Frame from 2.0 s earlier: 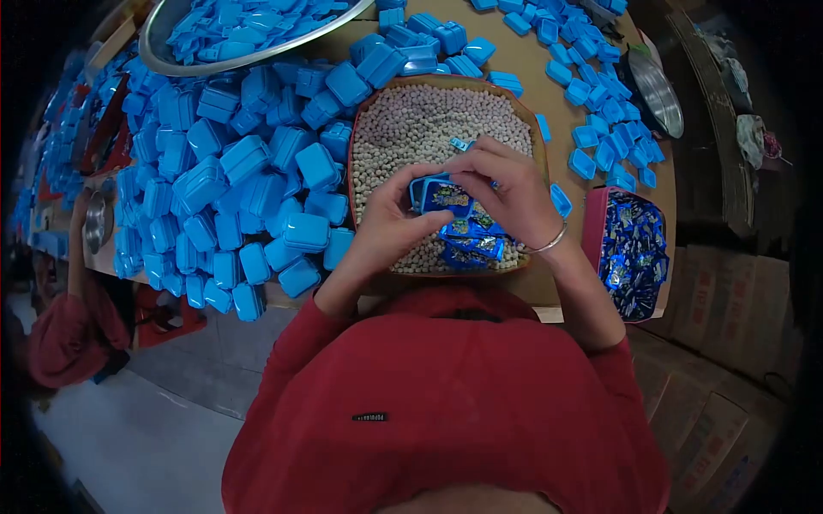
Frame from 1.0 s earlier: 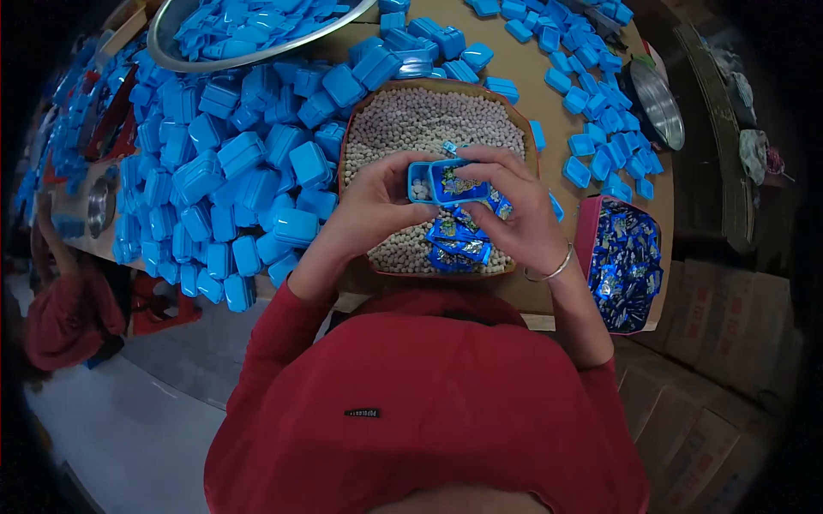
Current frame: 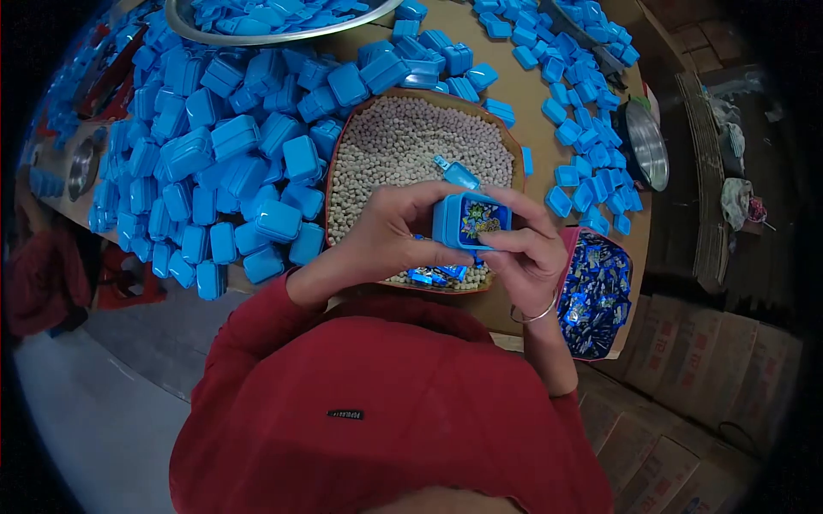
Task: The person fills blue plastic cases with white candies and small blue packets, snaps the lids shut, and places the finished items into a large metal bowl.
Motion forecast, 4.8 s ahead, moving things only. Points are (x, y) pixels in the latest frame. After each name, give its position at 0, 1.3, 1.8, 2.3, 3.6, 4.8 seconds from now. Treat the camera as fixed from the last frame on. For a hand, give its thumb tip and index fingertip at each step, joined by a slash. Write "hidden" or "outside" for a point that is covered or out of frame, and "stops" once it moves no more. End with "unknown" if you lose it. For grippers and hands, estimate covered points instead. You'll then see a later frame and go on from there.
blue plastic case base: (445, 220) (429, 220) (438, 211) (395, 210) (417, 198) (423, 207)
blue plastic case upper tray: (481, 222) (460, 224) (440, 226) (397, 207) (418, 194) (426, 205)
small blue foil packet: (481, 221) (463, 222) (425, 213) (399, 207) (419, 195) hidden
blue lid with side straps: (460, 176) (460, 176) (460, 176) (464, 174) (465, 174) (432, 199)
left hand: (465, 263)/(478, 199) (450, 257)/(463, 194) (430, 234)/(449, 192) (396, 206)/(404, 189) (419, 221)/(424, 175) (426, 229)/(435, 182)
right hand: (476, 256)/(482, 238) (464, 247)/(465, 235) (457, 238)/(463, 191) (473, 193)/(476, 189) (464, 206)/(471, 178) (441, 228)/(445, 205)

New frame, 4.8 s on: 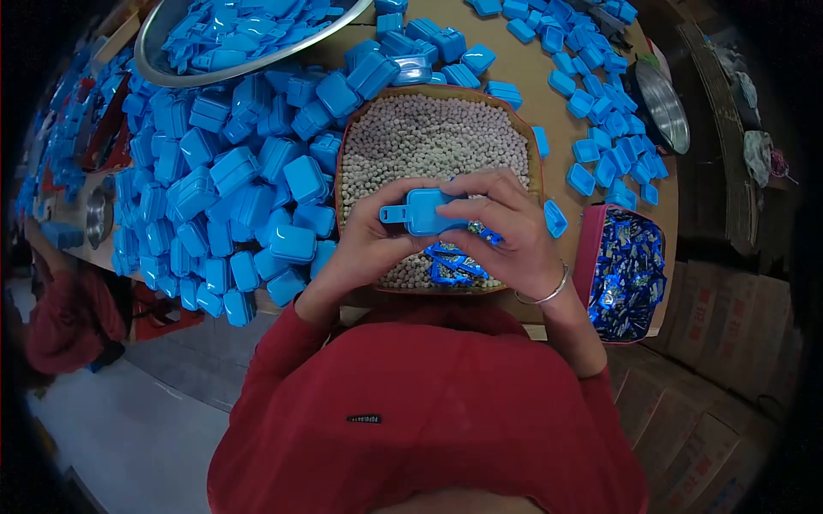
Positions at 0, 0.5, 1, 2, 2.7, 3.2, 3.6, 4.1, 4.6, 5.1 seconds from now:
blue plastic case base: (431, 216) (432, 201) (439, 198) (414, 221) (426, 217) (440, 182) (434, 209) (435, 220) (444, 223) (459, 245)
blue plastic case upper tray: (433, 213) (432, 213) (437, 215) (407, 236) (420, 233) (436, 193) (431, 219) (431, 228) (439, 230) (454, 253)
blue lid with side straps: (433, 212) (432, 227) (435, 230) (398, 247) (412, 246) (431, 204) (426, 230) (423, 237) (429, 237) (446, 262)
left hand: (436, 239)/(439, 187) (426, 240)/(435, 189) (439, 244)/(431, 171) (436, 254)/(419, 200) (453, 240)/(433, 190) (439, 216)/(416, 163) (435, 230)/(445, 183) (449, 225)/(446, 203) (459, 235)/(449, 213) (475, 253)/(472, 237)
right hand: (451, 237)/(449, 214) (450, 230)/(449, 179) (443, 239)/(456, 174) (444, 254)/(447, 234) (452, 260)/(461, 221) (444, 232)/(465, 184) (467, 233)/(477, 227) (465, 230)/(472, 220) (470, 239)/(479, 232) (482, 253)/(492, 248)

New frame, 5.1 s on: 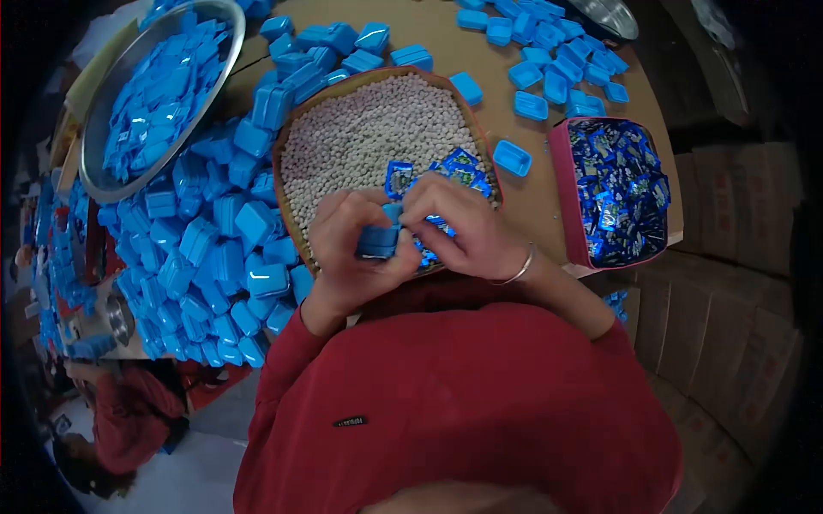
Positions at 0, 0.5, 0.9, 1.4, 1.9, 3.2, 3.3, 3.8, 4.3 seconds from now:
blue plastic case base: (379, 233) (376, 203) (373, 129) hidden hidden hidden hidden hidden hidden
blue plastic case upper tray: (377, 243) (376, 208) (375, 134) hidden hidden hidden hidden hidden hidden
blue lid with side straps: (375, 253) (379, 215) (377, 139) hidden hidden hidden hidden hidden hidden
blue plastic case base: (512, 158) (510, 156) (508, 154) (505, 140) (282, 247) (348, 207) (350, 210) (354, 218) (353, 225)
handful of white candies: hidden hidden hidden hidden hidden (339, 212) (341, 214) (354, 217) (355, 223)
left hand: (403, 233)/(383, 221) (384, 197)/(376, 178) (390, 135)/(376, 111) (379, 66)/(361, 31) (263, 251)/(263, 225) (307, 195)/(335, 188) (309, 194)/(340, 188) (349, 217)/(351, 198) (356, 220)/(351, 204)
right hand: (411, 230)/(413, 222) (507, 172)/(514, 163) (502, 171)/(507, 165) (490, 163)/(505, 139) (342, 217)/(324, 204) (367, 197)/(356, 193) (349, 204)/(333, 197) (504, 113)/(504, 110) (494, 19)/(482, 8)

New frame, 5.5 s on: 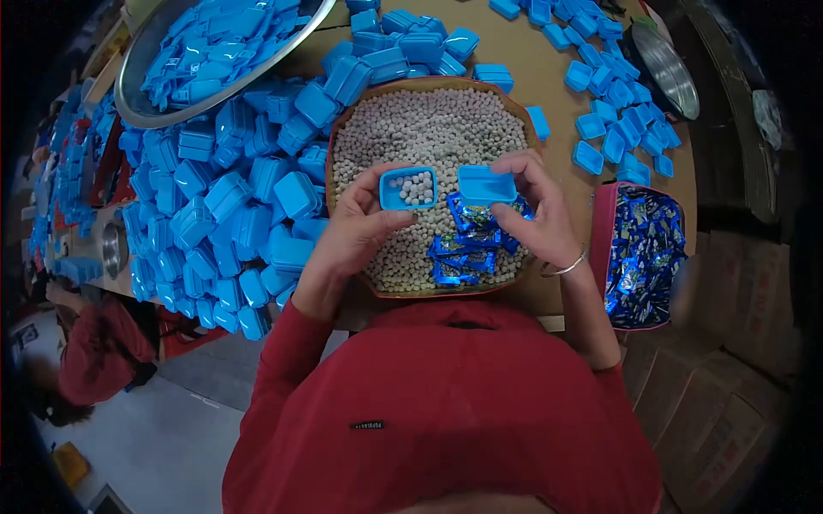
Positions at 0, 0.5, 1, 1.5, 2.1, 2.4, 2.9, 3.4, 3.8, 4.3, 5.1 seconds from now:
blue plastic case base: (408, 189) (412, 202) (409, 212) (415, 199) (402, 188) (374, 203) (375, 199) (377, 199) (382, 204) (395, 205) (380, 212)
blue plastic case upper tray: (486, 185) (437, 200) (435, 210) (420, 216) (403, 205) (375, 199) (376, 195) (378, 195) (383, 199) (396, 203) (374, 205)
small blue foil packet: hidden hidden hidden hidden hidden (467, 211) (460, 210) (445, 207) (425, 204) (403, 210) (372, 207)
left hand: (411, 216)/(408, 169) (431, 229)/(428, 174) (427, 239)/(424, 182) (425, 219)/(416, 185) (398, 194)/(398, 178) (369, 191)/(373, 179) (367, 188)/(376, 176) (369, 189)/(376, 176) (374, 192)/(384, 177) (385, 198)/(396, 169) (392, 209)/(383, 187)
right hand: (496, 207)/(497, 174) (463, 221)/(450, 200) (460, 233)/(446, 214) (444, 232)/(448, 207) (428, 204)/(438, 196) (485, 194)/(491, 190) (471, 208)/(486, 198) (448, 209)/(448, 197) (439, 205)/(423, 176) (414, 192)/(406, 187) (290, 13)/(289, 5)

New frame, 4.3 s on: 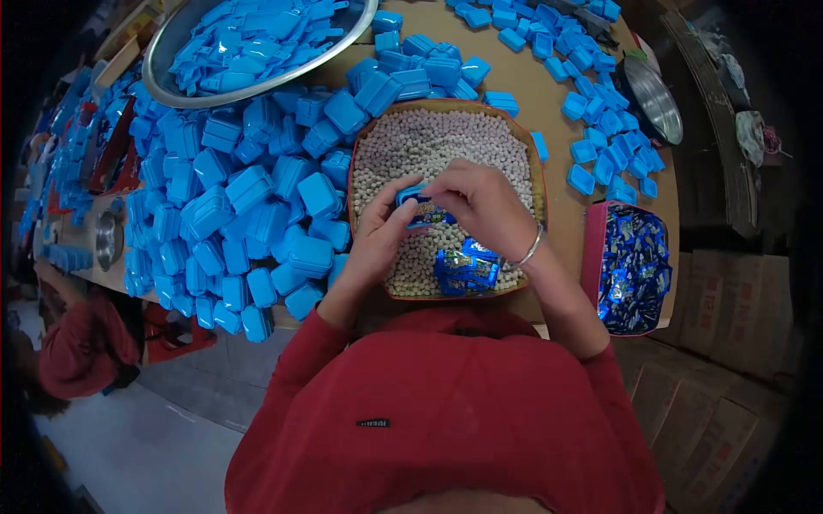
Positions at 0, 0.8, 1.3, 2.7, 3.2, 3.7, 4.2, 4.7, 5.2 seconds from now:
blue plastic case base: (418, 209) (402, 215) (399, 212) (448, 230) (446, 221) (438, 223) (440, 228) (460, 230) (457, 222)
blue plastic case upper tray: (419, 207) (403, 209) (400, 209) (451, 229) (461, 224) (454, 225) (458, 232) (468, 242) (463, 236)
small blue foil packet: (430, 212) (398, 209) (395, 206) hidden hidden hidden hidden hidden hidden
blue lid with side straps: hidden hidden (451, 100) (453, 227) (469, 223) (462, 224) (468, 231) (473, 258) (468, 251)
left hand: (411, 201)/(420, 177) (415, 213)/(407, 193) (414, 212)/(406, 190) (463, 258)/(459, 205) (470, 255)/(464, 203) (461, 257)/(453, 208) (460, 262)/(460, 205) (474, 284)/(466, 208) (472, 267)/(462, 203)
right hand: (439, 197)/(433, 191) (324, 23)/(324, 15) (467, 117)/(461, 108) (473, 253)/(469, 228) (491, 252)/(485, 222) (481, 254)/(474, 224) (487, 259)/(480, 233) (498, 278)/(485, 263) (483, 262)/(492, 236)

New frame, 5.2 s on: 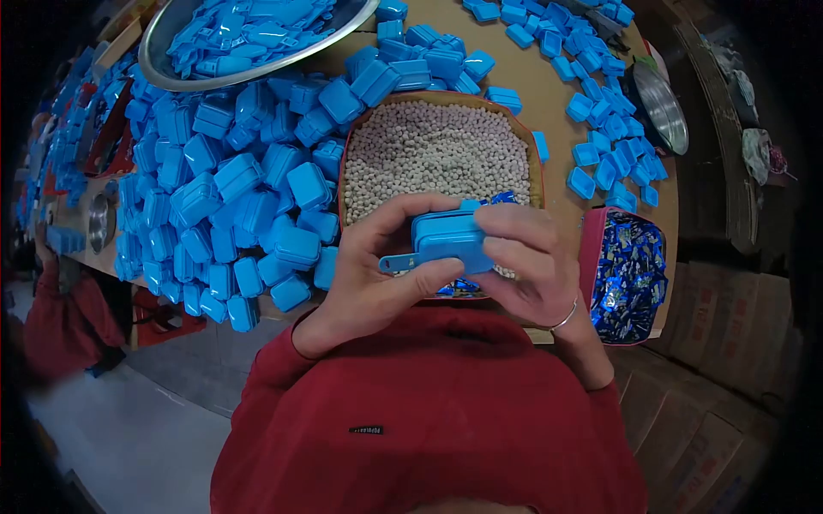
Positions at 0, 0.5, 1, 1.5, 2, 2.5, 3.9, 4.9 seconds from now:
blue plastic case base: (446, 224) (446, 224) (446, 222) (438, 263) (460, 291) (469, 277) (475, 233) (456, 239)
blue plastic case upper tray: (451, 239) (447, 240) (446, 237) (444, 294) (474, 320) (477, 306) (473, 253) (452, 260)
blue lid with side straps: (455, 256) (448, 256) (448, 251) (445, 311) (477, 336) (480, 321) (468, 267) (448, 278)
left hand: (458, 273)/(453, 204) (446, 282)/(448, 208) (439, 271)/(434, 199) (448, 310)/(447, 269) (464, 325)/(469, 308) (478, 320)/(480, 286) (470, 279)/(466, 206) (474, 259)/(480, 226)
right hand: (472, 268)/(482, 241) (480, 267)/(491, 246) (486, 256)/(492, 233) (490, 272)/(495, 257) (492, 284)/(507, 278) (505, 274)/(528, 276) (491, 282)/(495, 224) (488, 262)/(501, 257)

